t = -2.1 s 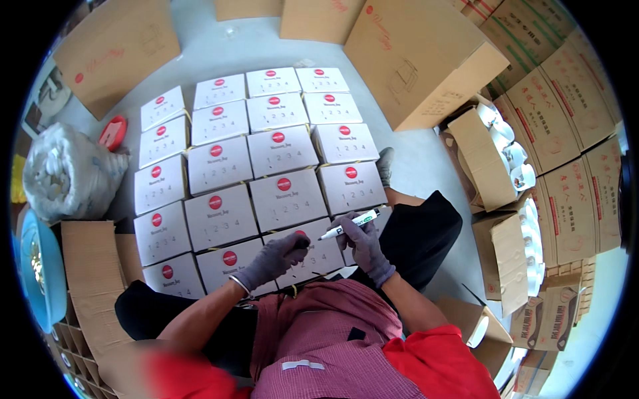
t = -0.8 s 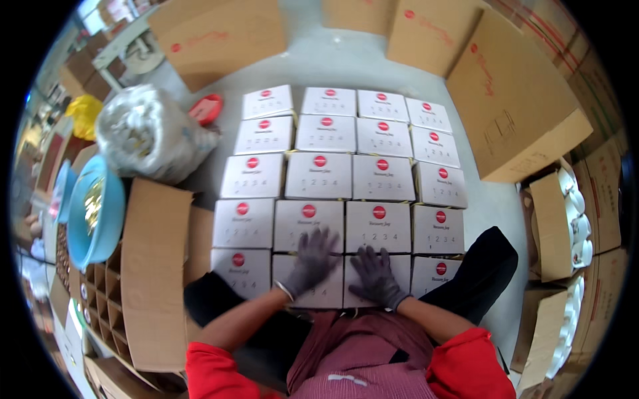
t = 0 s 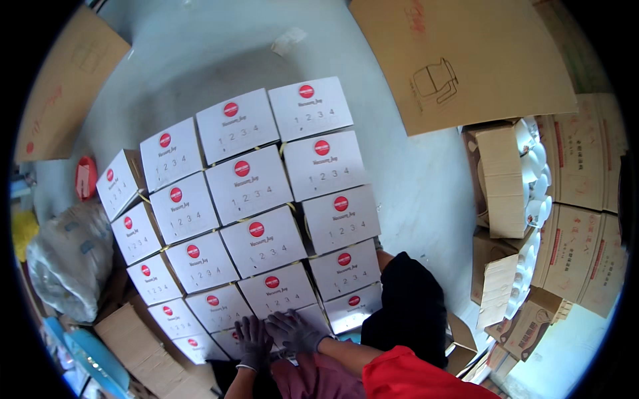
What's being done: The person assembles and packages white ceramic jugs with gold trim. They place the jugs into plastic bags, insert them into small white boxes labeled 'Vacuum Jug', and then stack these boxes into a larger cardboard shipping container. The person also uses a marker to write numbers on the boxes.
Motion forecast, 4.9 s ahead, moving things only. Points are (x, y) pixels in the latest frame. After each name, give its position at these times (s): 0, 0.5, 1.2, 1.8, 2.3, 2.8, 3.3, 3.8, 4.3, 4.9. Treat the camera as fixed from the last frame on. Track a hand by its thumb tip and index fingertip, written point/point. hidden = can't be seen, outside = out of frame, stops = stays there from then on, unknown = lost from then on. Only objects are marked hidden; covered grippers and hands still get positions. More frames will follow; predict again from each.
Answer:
row of three white Vacuum Jug boxes: (324, 165) (324, 165) (325, 164) (345, 161) (346, 160) (463, 111) hidden (535, 19) (501, 28) (472, 81)
left hand: (271, 340)/(259, 321) (328, 261)/(334, 259) (343, 234)/(353, 235) (341, 224)/(329, 247) (316, 244)/(322, 236) (251, 338)/(261, 281) unknown
right hand: (281, 343)/(269, 325) (365, 216)/(361, 206) (342, 117)/(335, 94) (362, 105)/(360, 96) (366, 103)/(359, 101) (594, 103)/(558, 36) unknown

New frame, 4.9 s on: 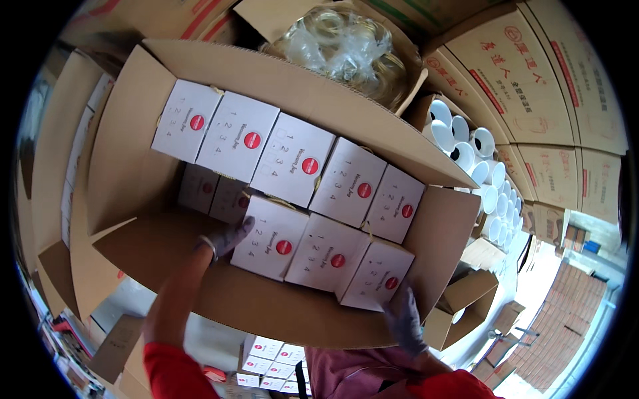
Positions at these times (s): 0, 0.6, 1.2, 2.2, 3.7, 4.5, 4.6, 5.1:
row of three white Vacuum Jug boxes: (326, 254) (315, 262) stops
pair of white Vacuum Jug boxes: hidden hidden (356, 343) outside (177, 212) (202, 196) (206, 194) (216, 157)
left hand: (231, 221)/(245, 213) (210, 349)/(185, 335) (395, 339)/(392, 338) outside (110, 174)/(118, 189) (157, 289)/(140, 274) (196, 321)/(185, 312) (302, 374)/(303, 369)
right hand: (384, 303)/(400, 279) (354, 268)/(353, 246) (351, 339)/(333, 329) outside (222, 246)/(230, 243) (184, 224)/(170, 199) (198, 225)/(185, 203) (286, 217)/(266, 209)

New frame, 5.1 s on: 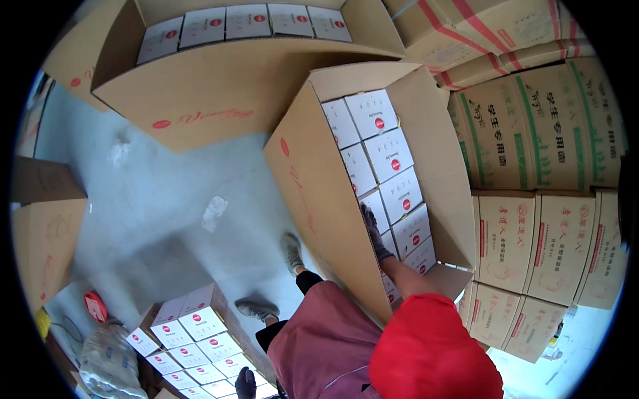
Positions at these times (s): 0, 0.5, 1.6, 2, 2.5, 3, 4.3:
row of three white Vacuum Jug boxes: (219, 346) (219, 346) (216, 341) (219, 341) (226, 357) (50, 319) (296, 45)
left hand: (251, 372)/(248, 368) (274, 361)/(276, 357) (239, 365)/(241, 365) (245, 365)/(247, 360) (247, 388)/(251, 376) (97, 384)/(85, 349) (224, 65)/(228, 78)
right hand: (354, 223)/(351, 207) (398, 175)/(398, 160) (193, 306)/(193, 294) (196, 313)/(197, 302) (228, 328)/(214, 298) (286, 331)/(272, 245) (360, 54)/(360, 66)

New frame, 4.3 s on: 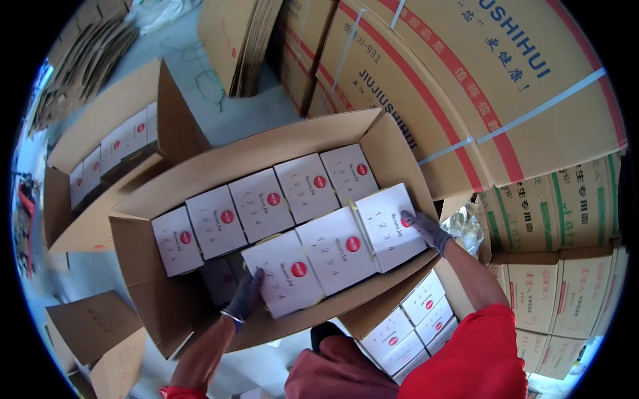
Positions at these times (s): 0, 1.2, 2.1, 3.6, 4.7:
row of three white Vacuum Jug boxes: (336, 249) hidden hidden (244, 318) (244, 318)
pair of white Vacuum Jug boxes: outside outside outside (188, 270) (213, 308)
left hand: (262, 269)/(268, 268) outside outside (168, 308)/(168, 287) (173, 331)/(178, 318)
right hand: (402, 215)/(401, 213) outside outside (291, 244)/(279, 249) (260, 300)/(266, 282)

